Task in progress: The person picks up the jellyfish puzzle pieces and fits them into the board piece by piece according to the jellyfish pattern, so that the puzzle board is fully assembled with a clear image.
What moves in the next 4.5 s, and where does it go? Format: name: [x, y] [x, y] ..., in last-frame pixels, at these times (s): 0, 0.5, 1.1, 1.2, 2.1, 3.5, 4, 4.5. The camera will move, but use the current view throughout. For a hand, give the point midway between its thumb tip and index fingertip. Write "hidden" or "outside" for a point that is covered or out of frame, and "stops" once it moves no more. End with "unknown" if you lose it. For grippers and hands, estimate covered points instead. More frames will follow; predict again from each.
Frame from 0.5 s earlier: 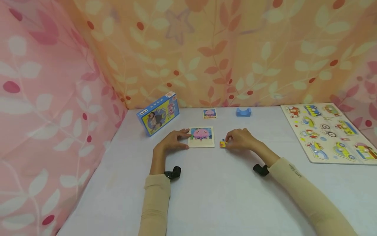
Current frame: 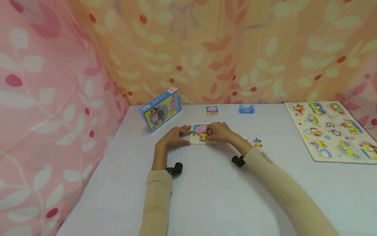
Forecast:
yellow jigsaw piece with blue tab: [203, 137] [196, 139] stops
orange and pink jigsaw piece: [247, 142] [247, 142] [247, 142] [247, 142] [247, 142] [243, 142] [235, 136] [207, 136]
right hand: [206, 138] [198, 139] [195, 139] [196, 139] [196, 139] [246, 143] [239, 136] [210, 136]

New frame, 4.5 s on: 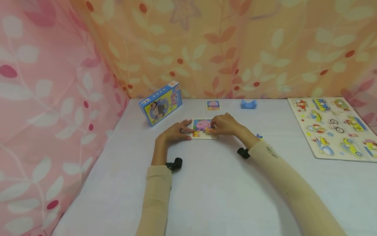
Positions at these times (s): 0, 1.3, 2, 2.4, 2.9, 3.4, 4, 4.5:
blue, pink and yellow jigsaw piece: [259, 137] [259, 137] [259, 137] [259, 137] [259, 139] [248, 133] [212, 133] [211, 134]
right hand: [211, 131] [203, 134] [250, 132] [263, 136] [263, 141] [252, 135] [216, 133] [210, 134]

